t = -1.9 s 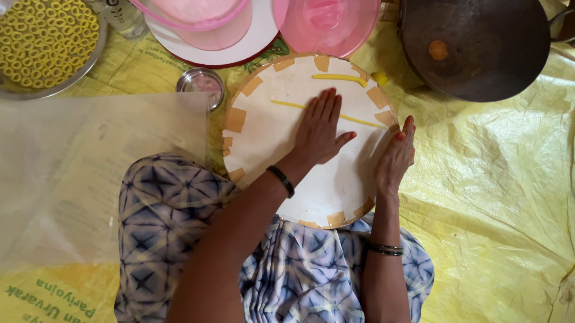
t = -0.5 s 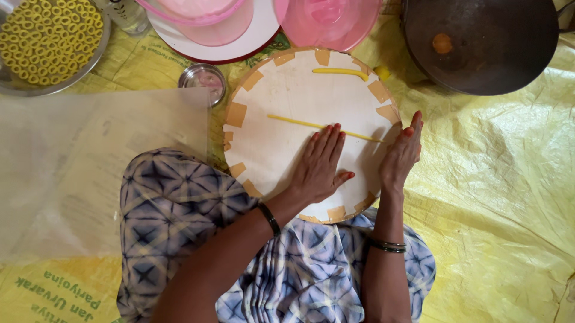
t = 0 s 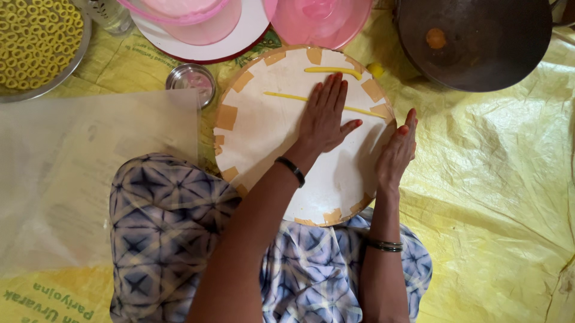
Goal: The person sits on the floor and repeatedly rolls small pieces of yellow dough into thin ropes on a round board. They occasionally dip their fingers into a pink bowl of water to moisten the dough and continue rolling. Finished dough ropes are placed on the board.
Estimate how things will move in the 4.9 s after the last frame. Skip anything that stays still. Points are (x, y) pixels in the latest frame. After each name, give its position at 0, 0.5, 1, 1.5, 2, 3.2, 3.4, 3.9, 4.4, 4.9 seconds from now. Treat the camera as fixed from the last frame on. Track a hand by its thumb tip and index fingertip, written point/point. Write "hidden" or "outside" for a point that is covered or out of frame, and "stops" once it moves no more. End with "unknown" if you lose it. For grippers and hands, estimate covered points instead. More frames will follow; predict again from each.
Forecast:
long thin yellow dough rope: (326, 104) (323, 130) (322, 110) (321, 131) (321, 122) (322, 164) stops
left hand: (361, 121)/(342, 79) (342, 169)/(328, 127) (348, 126)/(331, 85) (334, 157)/(318, 116) (336, 140)/(320, 101) (306, 236)/(297, 194) (308, 249)/(301, 207) (331, 251)/(320, 218) (379, 185)/(358, 152) (289, 84)/(279, 80)
right hand: (406, 128)/(414, 110) (407, 128)/(415, 110) (406, 127)/(415, 109) (406, 127)/(416, 109) (407, 127)/(417, 108) (436, 165)/(447, 154) (442, 180)/(453, 167) (441, 210)/(455, 192) (434, 221)/(452, 201) (422, 199)/(437, 179)

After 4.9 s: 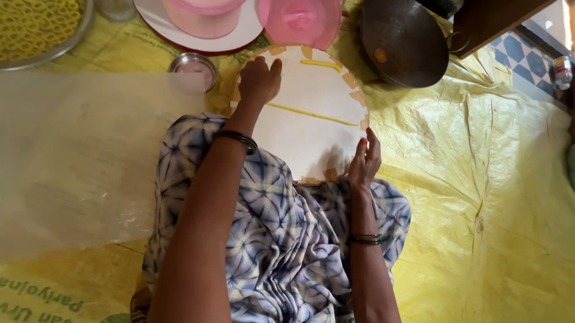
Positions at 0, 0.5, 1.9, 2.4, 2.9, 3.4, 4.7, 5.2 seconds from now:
long thin yellow dough rope: (310, 114) (310, 114) (296, 103) (301, 93) (300, 106) (303, 88) (306, 107) (314, 92)
left hand: (280, 62)/(264, 62) (278, 44)/(270, 47) (247, 24)/(256, 31) (250, 22)/(265, 27) (267, 24)/(281, 33) (268, 28)/(283, 38) (273, 28)/(288, 39) (275, 31)/(290, 47)
right hand: (364, 139)/(369, 129) (354, 132)/(360, 123) (276, 92)/(276, 70) (277, 72)/(282, 49) (289, 105)/(296, 86) (297, 58)/(307, 41) (315, 99)/(324, 81) (326, 57)/(338, 41)

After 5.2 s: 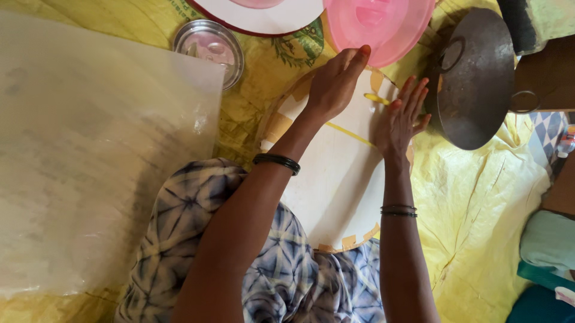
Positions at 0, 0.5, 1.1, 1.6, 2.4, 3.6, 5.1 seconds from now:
long thin yellow dough rope: (361, 140) (348, 166) (356, 144) (349, 163) (351, 163) (365, 141) (357, 152)
short thick yellow dough rope: (384, 101) (376, 118) (379, 110) (381, 113) (381, 113) (381, 113) (378, 138)
left hand: (364, 50)/(361, 64) (365, 51)/(362, 60) (362, 50)/(361, 57) (359, 37)/(358, 43) (361, 27)/(364, 32) (355, 12)/(360, 21) (357, 25)/(360, 40)
right hand: (394, 100)/(412, 78) (372, 157)/(386, 130) (382, 113)/(397, 89) (337, 145)/(350, 115) (327, 145)/(341, 114) (327, 88)/(365, 53) (346, 118)/(359, 87)

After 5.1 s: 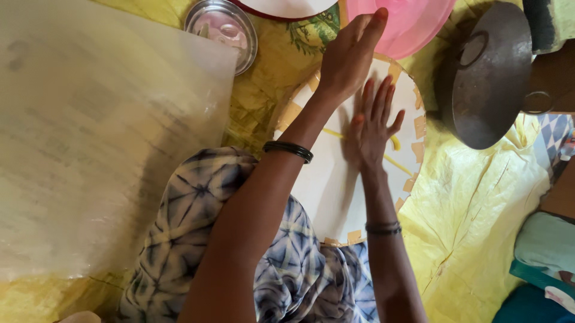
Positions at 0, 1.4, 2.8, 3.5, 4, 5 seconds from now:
long thin yellow dough rope: (365, 148) (358, 152) (352, 151) (363, 158) (354, 151) (354, 136)
short thick yellow dough rope: (390, 135) (394, 98) (392, 93) stops
left hand: (381, 13)/(380, 30) (381, 20)/(380, 34) (384, 107)/(375, 85) (365, 164)/(377, 131) (350, 184)/(361, 147) (359, 177)/(367, 141)
right hand: (358, 112)/(373, 81) (359, 126)/(376, 96) (379, 129)/(397, 105) (397, 179)/(421, 168) (390, 153)/(397, 146) (397, 155)/(391, 144)

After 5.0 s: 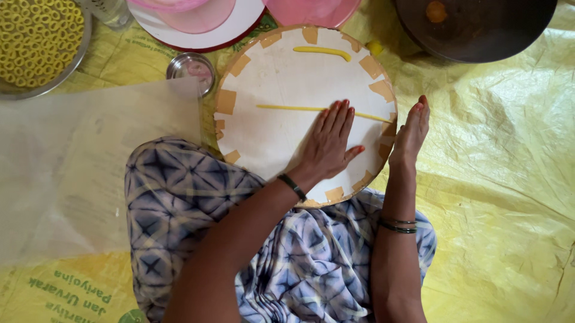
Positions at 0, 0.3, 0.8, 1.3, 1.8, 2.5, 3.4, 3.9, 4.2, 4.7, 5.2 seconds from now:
long thin yellow dough rope: (325, 110) (322, 97) (322, 118) (317, 118) (317, 103) (317, 103) (319, 94) (315, 116) (317, 90) (311, 124) (314, 104)
left hand: (363, 147)/(349, 108) (355, 108)/(335, 71) (339, 152)/(324, 113) (320, 147)/(301, 109) (324, 114)/(304, 76) (319, 116)/(297, 79) (304, 97)/(280, 57) (296, 142)/(273, 103) (295, 93)/(269, 57) (308, 154)/(290, 112) (324, 116)/(307, 73)
right hand: (420, 103)/(425, 96) (416, 105)/(420, 96) (413, 104)/(420, 94) (408, 104)/(422, 93) (404, 104)/(419, 92) (402, 105)/(418, 91) (400, 106)/(416, 92) (401, 107)/(416, 93) (401, 106)/(413, 94) (400, 106)/(415, 91) (408, 104)/(418, 92)

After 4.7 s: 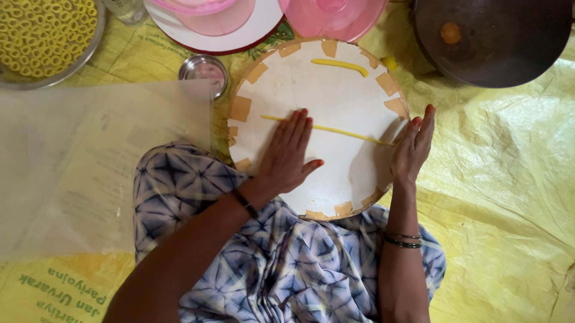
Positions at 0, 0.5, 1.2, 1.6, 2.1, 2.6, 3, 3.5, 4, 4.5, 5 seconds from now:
long thin yellow dough rope: (328, 129) (331, 110) (332, 108) (327, 133) (326, 115) (327, 120) (326, 127) (327, 113) (324, 129) (327, 117) (327, 117)
left hand: (323, 159)/(307, 116) (340, 122)/(325, 78) (354, 118)/(337, 74) (353, 171)/(340, 126) (359, 135)/(345, 92) (367, 145)/(353, 103) (364, 156)/(353, 113) (374, 130)/(358, 88) (366, 174)/(351, 130) (375, 158)/(360, 115) (362, 143)/(346, 99)
right hand: (419, 115)/(434, 101) (427, 114)/(436, 103) (430, 115)/(440, 103) (429, 116)/(438, 104) (432, 116)/(440, 103) (431, 117)/(438, 105) stops

